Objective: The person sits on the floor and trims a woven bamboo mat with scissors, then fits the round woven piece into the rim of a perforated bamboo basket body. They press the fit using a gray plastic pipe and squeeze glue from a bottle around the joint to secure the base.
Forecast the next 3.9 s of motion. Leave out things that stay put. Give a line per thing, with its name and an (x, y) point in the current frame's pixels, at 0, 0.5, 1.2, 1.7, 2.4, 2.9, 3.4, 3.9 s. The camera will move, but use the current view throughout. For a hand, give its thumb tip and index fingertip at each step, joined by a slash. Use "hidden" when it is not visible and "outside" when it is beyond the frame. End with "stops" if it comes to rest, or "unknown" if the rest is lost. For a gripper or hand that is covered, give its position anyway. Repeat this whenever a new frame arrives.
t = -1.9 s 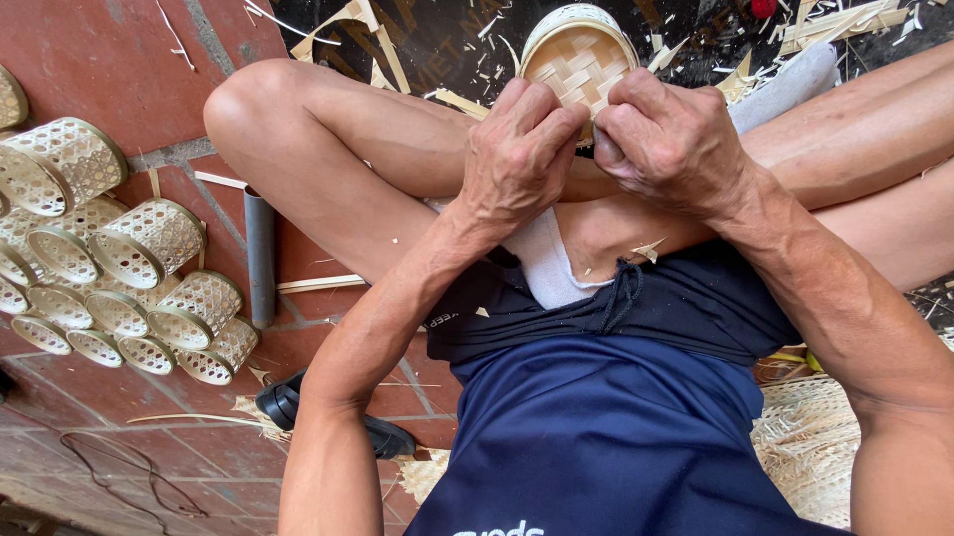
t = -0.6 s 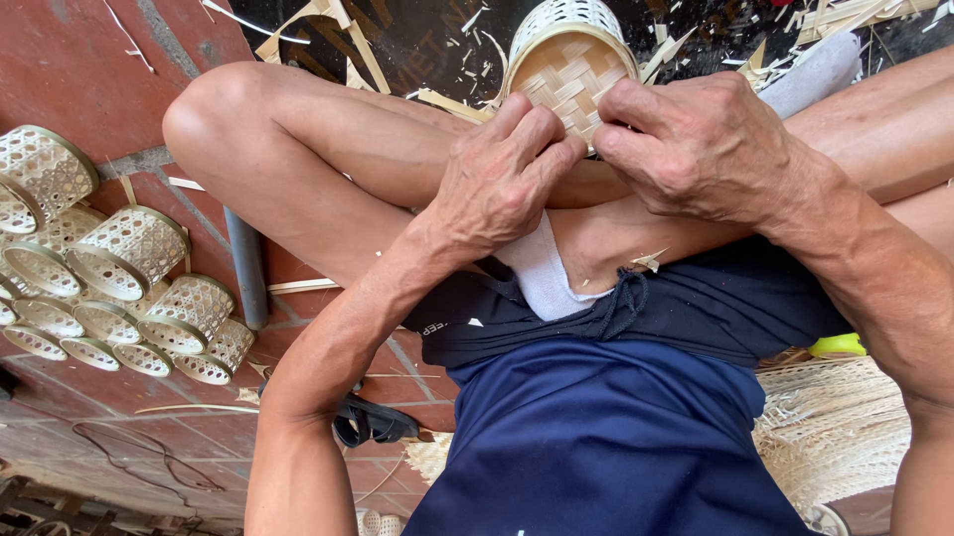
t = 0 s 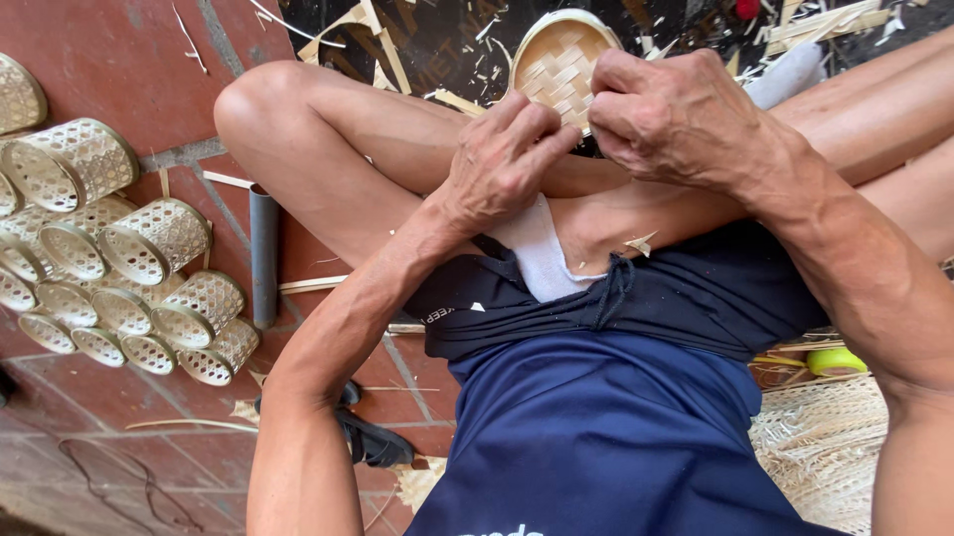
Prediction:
perforated bamboo basket with woven base: (566, 71) (565, 88) (570, 75) (564, 101) (597, 127) (606, 114) (618, 104) (626, 110)
left hand: (555, 151)/(575, 124) (543, 129)/(543, 90) (534, 61)/(532, 38) (541, 77)/(534, 47) (586, 105)/(581, 77) (590, 99)/(587, 65) (583, 106)/(611, 68) (581, 115)/(618, 77)
right hand: (595, 122)/(618, 121) (637, 75)/(634, 63) (596, 32)/(603, 11) (596, 55)/(596, 57) (609, 79)/(627, 83) (616, 87)/(640, 83) (641, 91)/(636, 79) (669, 103)/(678, 69)

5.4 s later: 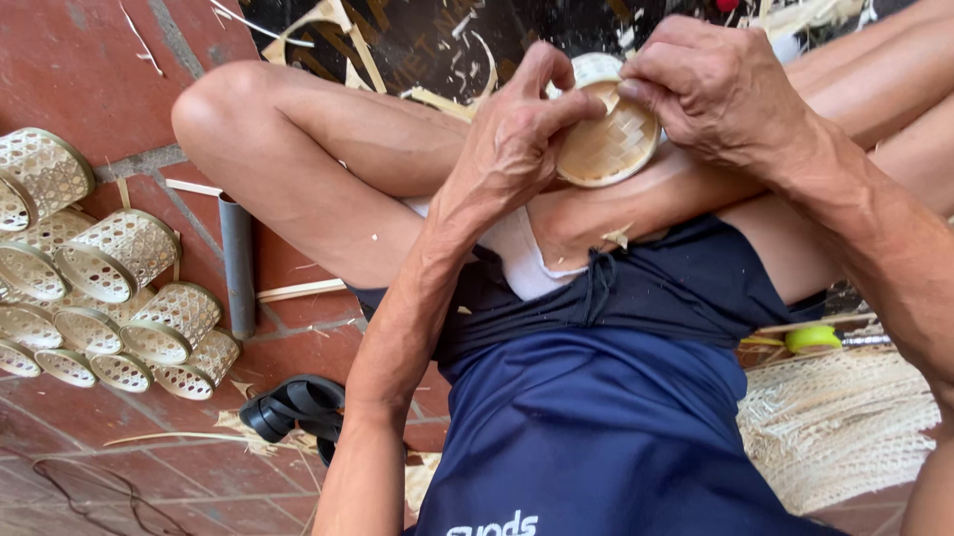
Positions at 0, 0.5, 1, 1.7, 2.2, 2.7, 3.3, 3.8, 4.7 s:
perforated bamboo basket with woven base: (604, 124) (615, 119) (624, 121) (619, 114) (615, 135) (605, 143) (605, 132) (607, 141) (613, 134)
left hand: (575, 123)/(600, 106) (575, 112)/(591, 91) (572, 120)/(601, 87) (566, 125)/(596, 85) (562, 133)/(591, 94) (558, 136)/(584, 99) (565, 133)/(594, 90) (569, 141)/(595, 94) (592, 95)/(578, 101)
right hand: (624, 83)/(637, 73) (610, 104)/(623, 73) (619, 95)/(638, 77) (636, 95)/(635, 63) (637, 100)/(648, 89) (619, 98)/(635, 83) (646, 87)/(644, 75) (632, 96)/(647, 91) (621, 92)/(652, 88)

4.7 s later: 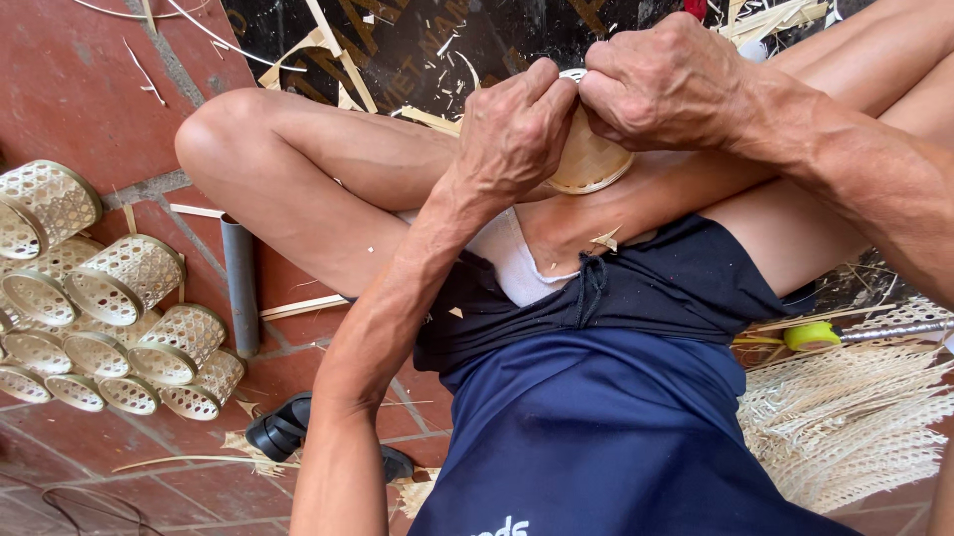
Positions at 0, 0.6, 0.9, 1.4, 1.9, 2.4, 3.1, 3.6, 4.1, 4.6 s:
perforated bamboo basket with woven base: (587, 137) (582, 141) (579, 143) (544, 136) (560, 101) (501, 9) stops
gray plastic pipe: (241, 286) (241, 286) (241, 286) (241, 286) (241, 286) (241, 286) (241, 286) (250, 266) (252, 268) (696, 101)
left hand: (567, 102)/(555, 108) (530, 111)/(539, 92) (540, 125)/(544, 98) (517, 189)/(512, 161) (497, 152)/(496, 118) (426, 74)/outside outside (204, 211)/(166, 182) (261, 252)/(218, 236) (550, 105)/outside
right hand: (595, 98)/(623, 94) (626, 127)/(633, 103) (603, 108)/(609, 93) (599, 152)/(596, 120) (586, 14)/(587, 33) (615, 18)/outside outside outside (635, 55)/(607, 9) outside

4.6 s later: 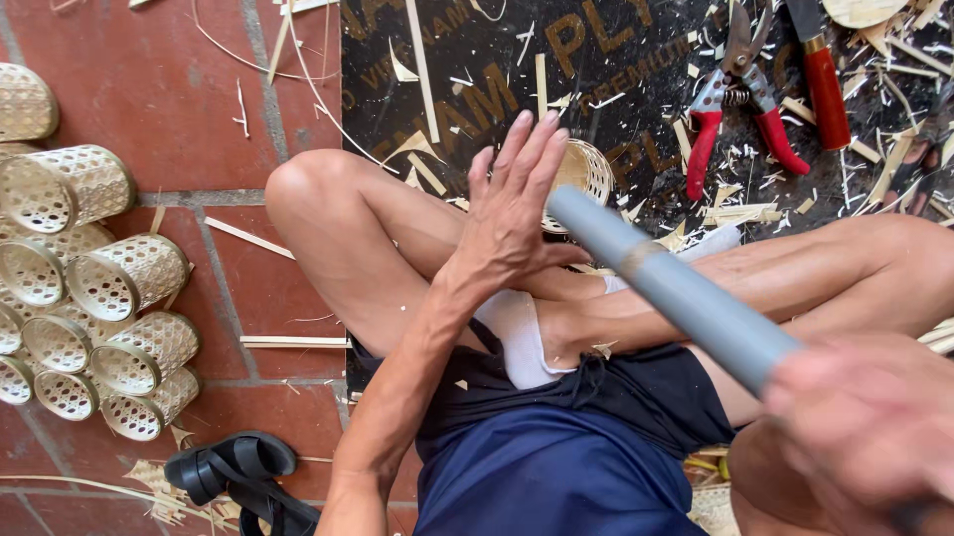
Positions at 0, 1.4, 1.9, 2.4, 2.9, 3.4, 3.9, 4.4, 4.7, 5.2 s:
perforated bamboo basket with woven base: (574, 182) (569, 184) (574, 177) (567, 189) (562, 197) (593, 205) (615, 199) (628, 188) (616, 183) (616, 182)
gray plastic pipe: (701, 305) (574, 229) (601, 217) (597, 228) (570, 229) (625, 244) (650, 248) (666, 237) (629, 250) (649, 250)
left hand: (585, 260)/(556, 137) (573, 212)/(528, 134) (587, 228)/(550, 118) (586, 241)/(538, 131) (585, 234)/(533, 124) (608, 261)/(559, 149) (638, 254)/(604, 152) (643, 244)/(601, 136) (647, 249)/(597, 137) (642, 244)/(593, 133)
right hand: (900, 465)/(869, 386) (626, 237)/(593, 222) (631, 198)/(606, 183) (660, 243)/(631, 217) (608, 237)/(592, 225) (717, 256)/(687, 254) (745, 304)/(713, 293) (708, 291)/(679, 269) (668, 277)/(661, 280) (734, 246)/(698, 250)

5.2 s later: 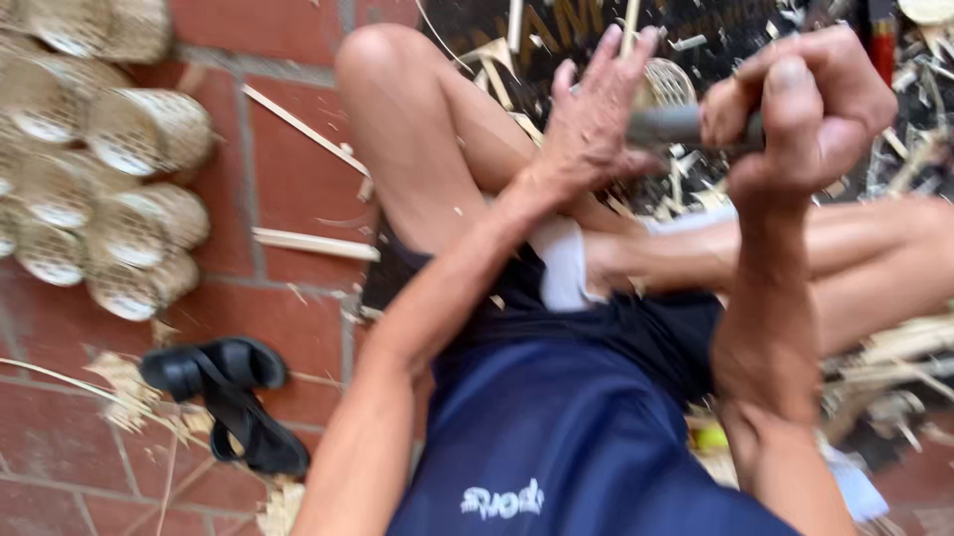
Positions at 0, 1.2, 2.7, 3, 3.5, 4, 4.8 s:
perforated bamboo basket with woven base: (656, 104) (653, 141) (689, 138) (703, 146) (696, 157) (652, 167) (588, 179)
gray plastic pipe: (698, 127) (884, 226) (849, 99) (878, 106) (856, 174) outside (749, 109)
left hand: (662, 176)/(650, 46) (654, 200)/(654, 60) (653, 198)/(676, 86) (664, 208)/(691, 92) (668, 211)/(687, 102) (629, 137)/(636, 123) (600, 156)/(631, 144)
right hand: (796, 80)/(755, 101) (930, 298)/(901, 287) (893, 165)/(871, 170) (942, 125)/(891, 126) (877, 200)/(868, 185) outside (716, 204)/(713, 166)

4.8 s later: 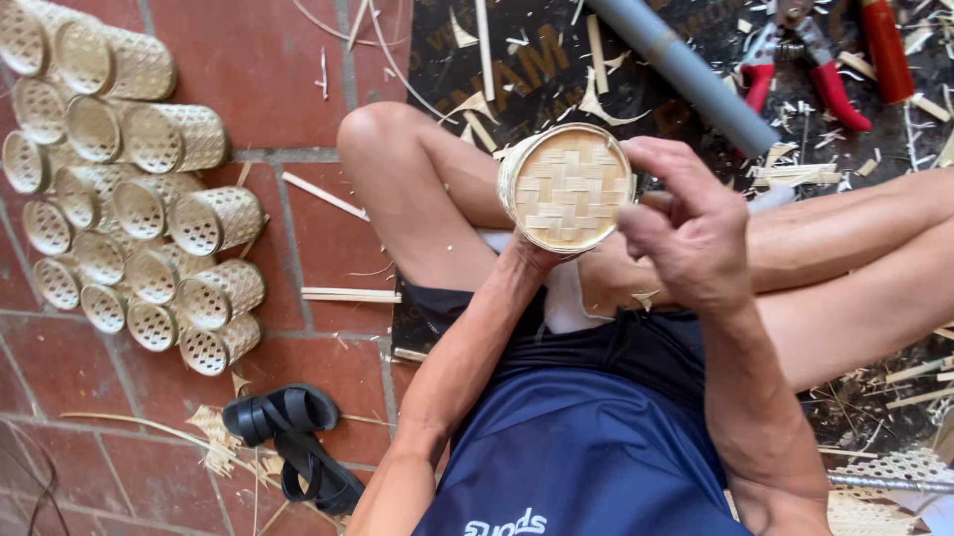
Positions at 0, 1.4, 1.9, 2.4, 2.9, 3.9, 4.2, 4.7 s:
perforated bamboo basket with woven base: (566, 189) (598, 169) (607, 185) (604, 240) (615, 226) (615, 228) (626, 216) (632, 201)
left hand: (571, 166)/(604, 148) (601, 188)/(579, 123) (594, 205)/(584, 156) (556, 216)/(574, 211) (536, 198)/(573, 183) (558, 249)/(610, 204) (567, 217)/(628, 196) (578, 193)/(640, 177)
right hand: (636, 191)/(633, 155) (616, 181)/(628, 140) (631, 194)/(636, 159) (668, 218)/(661, 201) (689, 281)/(717, 208) (832, 242)/(880, 187) outside outside

